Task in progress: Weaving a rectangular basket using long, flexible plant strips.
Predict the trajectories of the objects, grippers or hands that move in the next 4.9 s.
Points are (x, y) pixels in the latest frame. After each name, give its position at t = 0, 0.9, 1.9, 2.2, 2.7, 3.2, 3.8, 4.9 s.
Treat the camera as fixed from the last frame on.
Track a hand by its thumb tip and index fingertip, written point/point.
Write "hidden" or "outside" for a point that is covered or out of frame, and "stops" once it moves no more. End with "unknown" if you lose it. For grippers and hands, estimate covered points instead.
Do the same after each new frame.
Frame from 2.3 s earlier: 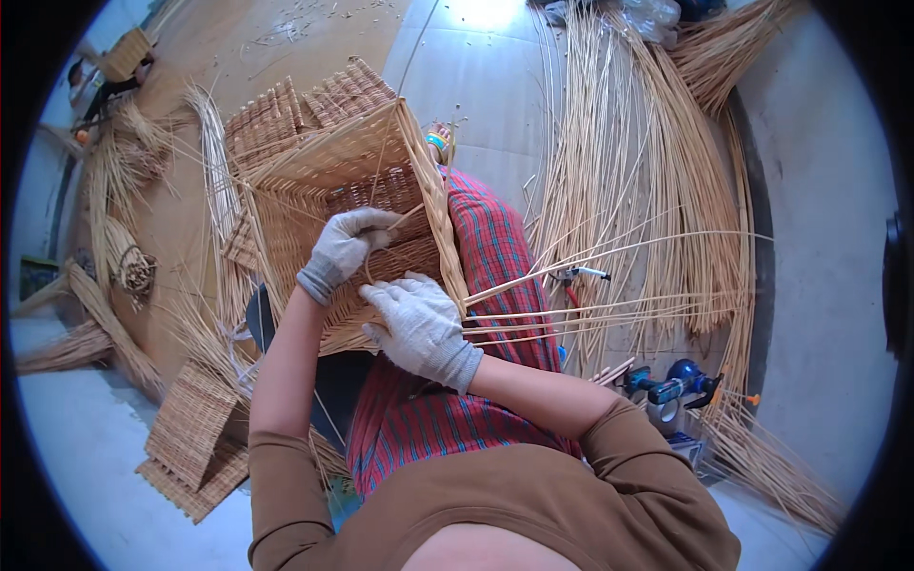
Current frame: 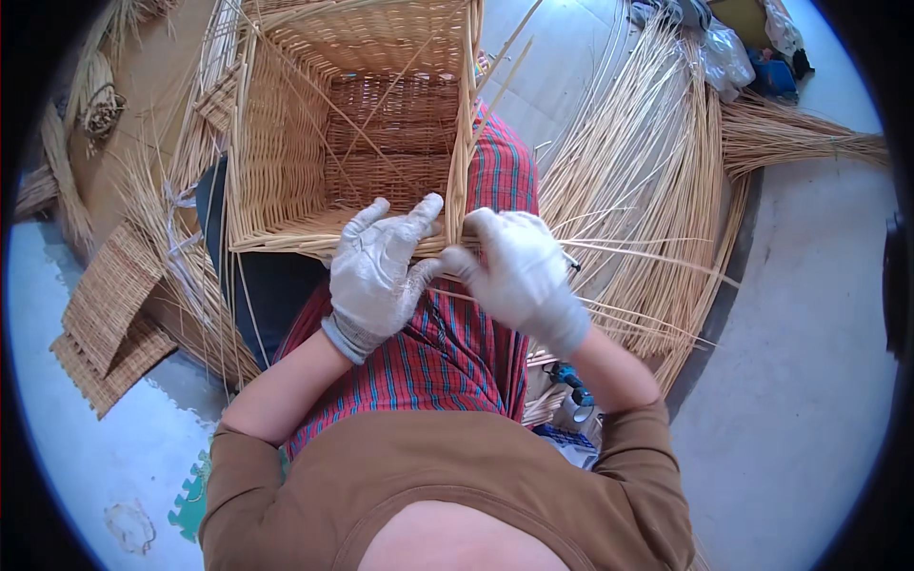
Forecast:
rectangular woven wicker basket: (354, 131) (362, 132) (348, 135) (358, 135) (355, 160) (356, 162) (353, 159) (342, 155)
left hand: (438, 262)/(434, 199) (457, 260)/(416, 163) (497, 133)/(456, 51) (491, 134)/(458, 67) (479, 184)/(449, 110) (484, 178)/(456, 108) (482, 171)/(468, 116) (492, 151)/(486, 145)
right hand: (454, 239)/(476, 229) (508, 200)/(518, 184) (459, 69)/(477, 61) (427, 217)/(470, 189) (452, 230)/(470, 216) (484, 154)/(488, 111) (499, 128)/(525, 130) (349, 194)/(312, 159)

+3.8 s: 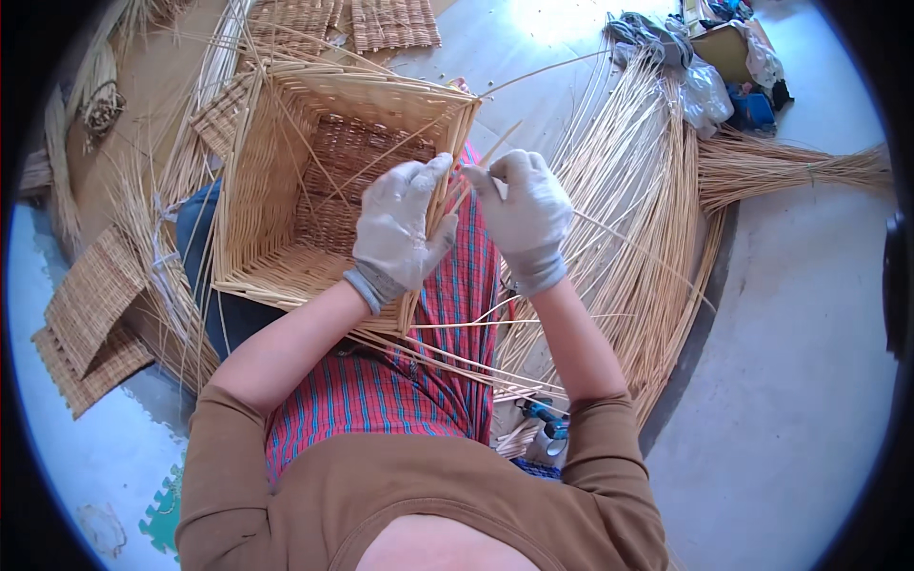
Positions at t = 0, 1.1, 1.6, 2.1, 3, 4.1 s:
left hand: (459, 212)/(449, 159) (470, 192)/(465, 186) (480, 218)/(462, 216) (468, 220)/(464, 208) (410, 177)/(409, 180) (439, 206)/(428, 199)
right hand: (478, 171)/(502, 174) (334, 227)/(302, 190) (498, 208)/(517, 203) (463, 226)/(469, 233) (411, 195)/(430, 169) (391, 287)/(417, 287)

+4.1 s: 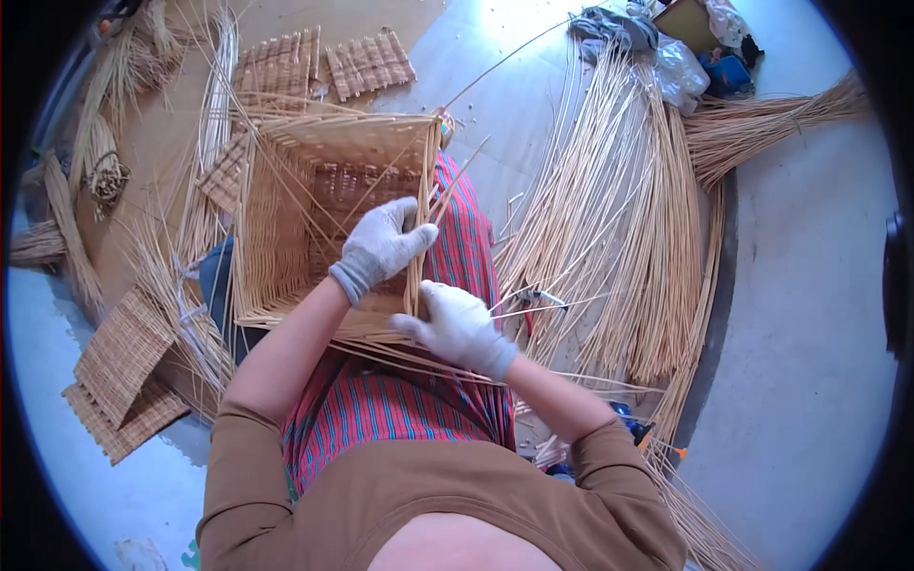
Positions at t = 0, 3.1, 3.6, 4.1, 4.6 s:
left hand: (439, 230)/(429, 226) (298, 218)/(301, 165) (454, 198)/(417, 142) (450, 192)/(421, 146) (454, 188)/(442, 189)
right hand: (407, 310)/(431, 308) (466, 173)/(460, 179) (453, 161)/(449, 134) (445, 178)/(447, 156) (468, 178)/(474, 166)

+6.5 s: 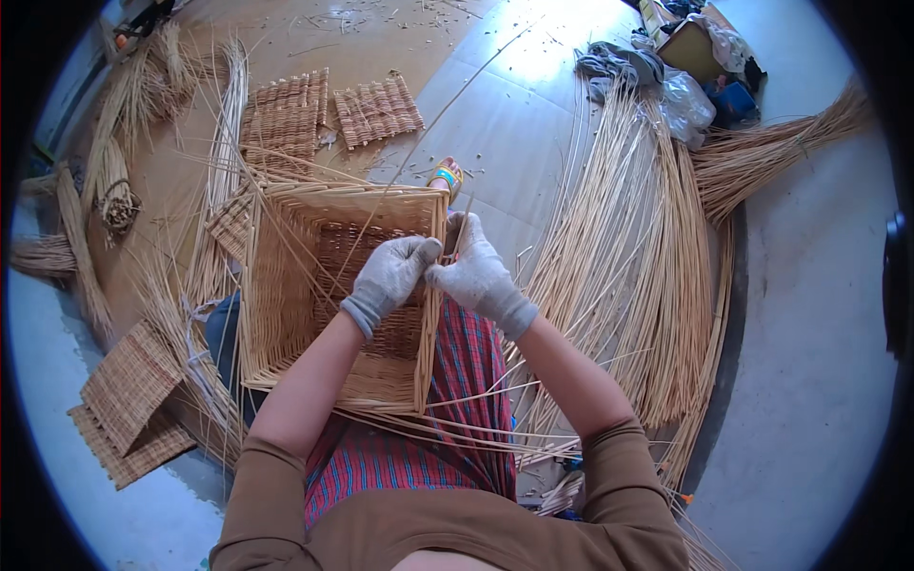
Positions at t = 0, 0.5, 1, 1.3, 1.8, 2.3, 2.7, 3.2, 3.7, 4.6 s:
rectangular woven wicker basket: (346, 297) (342, 293) (350, 296) (350, 295) (350, 295) (346, 292) (348, 291) (352, 293) (359, 292) (372, 289)
left hand: (440, 245)/(435, 265) (441, 258)/(439, 267) (434, 230)/(430, 243) (468, 266)/(433, 225) (458, 261)/(438, 236) (458, 257)/(444, 219) (460, 260)/(456, 231) (476, 254)/(443, 224) (483, 250)/(455, 225) (483, 230)/(464, 223)
right hand: (427, 270)/(446, 225) (404, 358)/(441, 335) (463, 253)/(455, 268) (451, 227)/(451, 235) (459, 210)/(445, 190) (467, 223)/(483, 221) (468, 222)/(464, 208) (476, 222)/(473, 215) (479, 219)/(479, 216) (476, 202)/(481, 201)

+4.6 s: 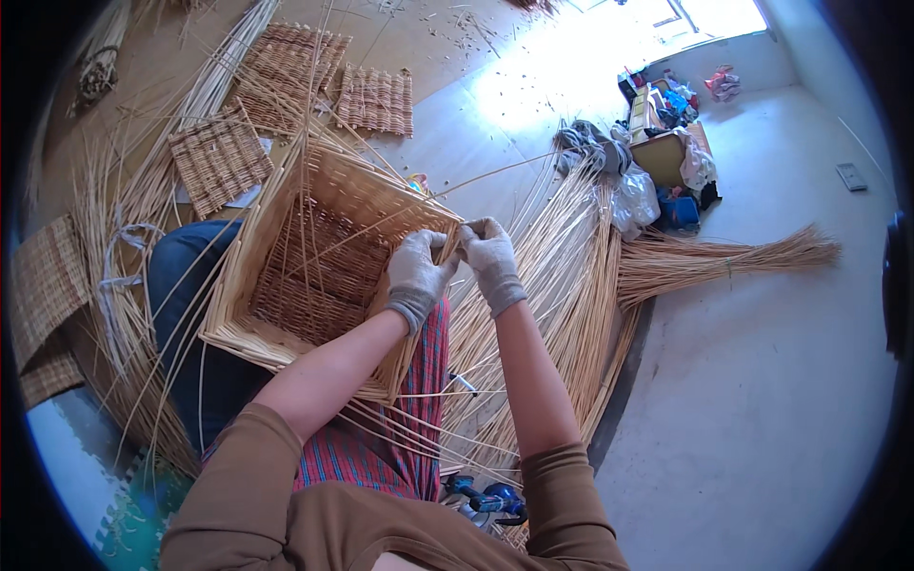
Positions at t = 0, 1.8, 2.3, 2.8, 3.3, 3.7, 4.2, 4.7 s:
left hand: (460, 253)/(442, 241) (429, 235)/(420, 218) (437, 251)/(425, 227) (447, 242)/(438, 230) (421, 226)/(431, 224) (406, 314)/(388, 304) (419, 321)/(406, 315) (409, 371)/(368, 344)
right hand: (457, 226)/(460, 226) (451, 257)/(451, 238) (447, 233)/(435, 215) (443, 229)/(442, 212) (369, 336)/(398, 326) (423, 290)/(433, 265) (420, 313)/(433, 309) (429, 305)/(431, 289)

